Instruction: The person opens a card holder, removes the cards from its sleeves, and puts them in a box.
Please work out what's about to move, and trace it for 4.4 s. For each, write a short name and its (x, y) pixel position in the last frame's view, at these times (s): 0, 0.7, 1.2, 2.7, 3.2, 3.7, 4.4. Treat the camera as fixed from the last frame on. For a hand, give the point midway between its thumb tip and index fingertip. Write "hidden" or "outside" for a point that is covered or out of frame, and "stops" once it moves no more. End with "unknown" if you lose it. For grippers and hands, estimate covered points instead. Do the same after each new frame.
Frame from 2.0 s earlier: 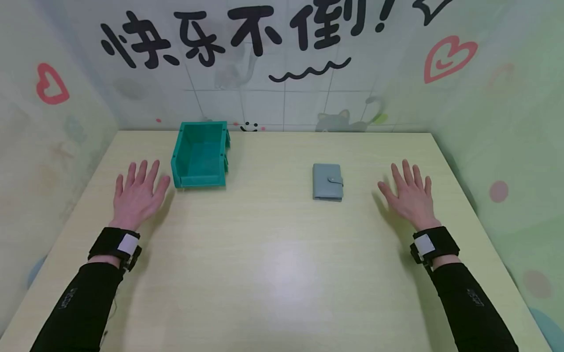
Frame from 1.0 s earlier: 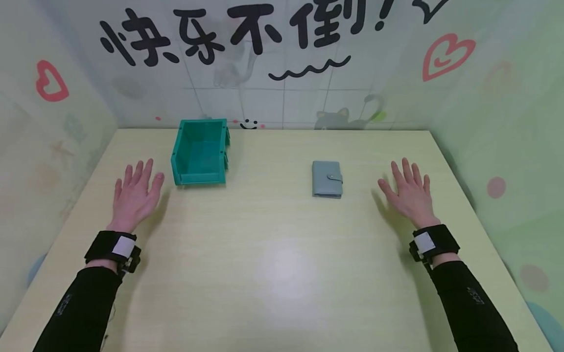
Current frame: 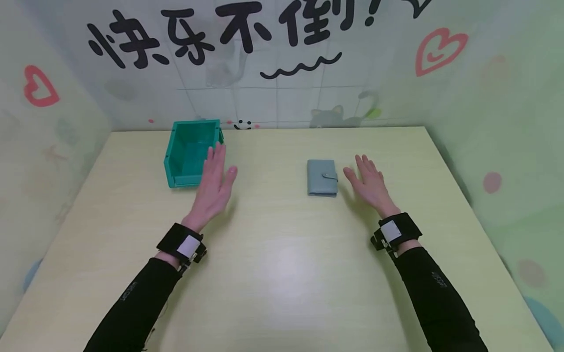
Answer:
teal plastic bin: (193, 154) (193, 154) (193, 154) (193, 154) (194, 155) (237, 150) (247, 150)
gray-blue card holder: (322, 177) (322, 177) (316, 179) (297, 208) stops
left hand: (228, 156) (288, 163) (302, 171) (277, 189) (218, 161) (256, 164) (286, 196)
right hand: (346, 162) (331, 169) (317, 181) (300, 204) stops

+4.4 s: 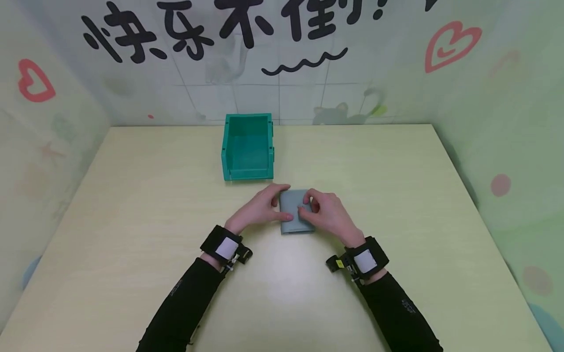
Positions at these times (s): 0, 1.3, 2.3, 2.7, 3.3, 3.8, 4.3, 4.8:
gray-blue card holder: (296, 211) (296, 212) (295, 214) (295, 213) (299, 215) (285, 217) (283, 218) (282, 220)
left hand: (287, 198) (288, 203) (288, 204) (287, 201) (287, 195) (264, 197) (268, 208) (279, 210)
right hand: (299, 207) (300, 209) (313, 205) (318, 194) (302, 204) (298, 203) (295, 204) (293, 206)

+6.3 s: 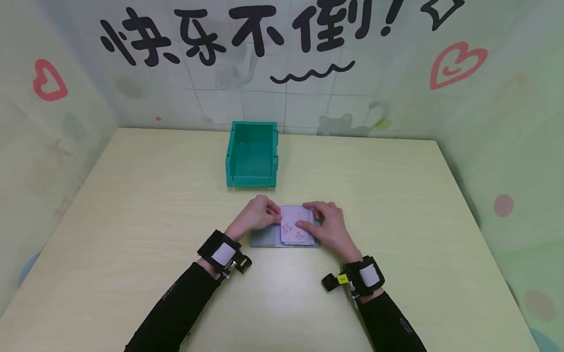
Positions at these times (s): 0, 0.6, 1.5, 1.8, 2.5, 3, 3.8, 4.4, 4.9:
pink patterned card: (293, 224) (289, 224) (258, 184) (254, 164) (260, 161) (263, 166) stops
left hand: (279, 216) (275, 216) (249, 178) (244, 157) (253, 158) (257, 173) (262, 195) (269, 213) (261, 215)
right hand: (297, 213) (296, 213) (297, 213) (297, 214) (297, 214) (297, 214) (299, 217) (288, 218) (285, 216)

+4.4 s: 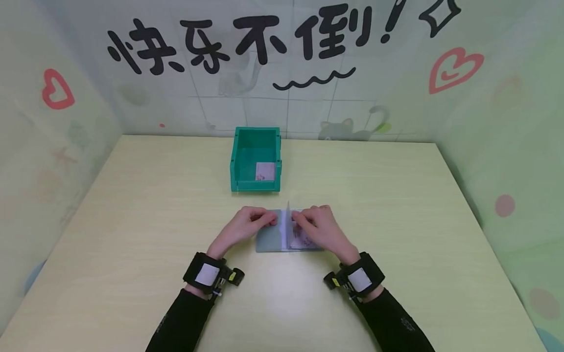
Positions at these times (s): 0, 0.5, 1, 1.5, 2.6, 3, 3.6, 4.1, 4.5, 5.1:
pink patterned card: (300, 233) (300, 233) (300, 233) (302, 228) (299, 228) (296, 228) (278, 226) (260, 190) (264, 167) (266, 166)
left hand: (273, 216) (266, 219) (262, 215) (286, 221) (284, 221) (285, 223) (269, 215) (251, 184) (254, 163) (259, 165)

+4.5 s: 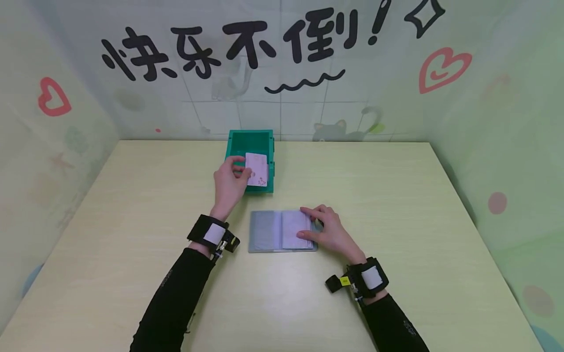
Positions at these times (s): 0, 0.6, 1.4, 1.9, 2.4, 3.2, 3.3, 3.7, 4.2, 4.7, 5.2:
left hand: (246, 165) (252, 167) (257, 183) (272, 215) (272, 217) (258, 216) (263, 218) (278, 220) stops
right hand: (296, 220) (295, 221) (295, 220) (295, 217) (281, 219) (297, 221) stops

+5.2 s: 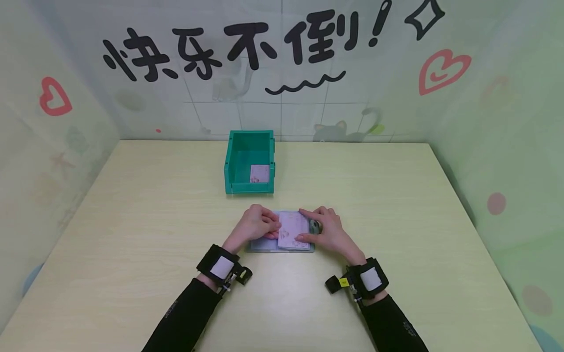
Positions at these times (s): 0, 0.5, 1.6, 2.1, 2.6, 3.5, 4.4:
pink patterned card: (290, 229) (288, 229) (262, 219) (256, 182) (257, 168) (260, 172) (260, 174)
left hand: (277, 222) (273, 222) (253, 208) (246, 181) (247, 168) (257, 182) (270, 212)

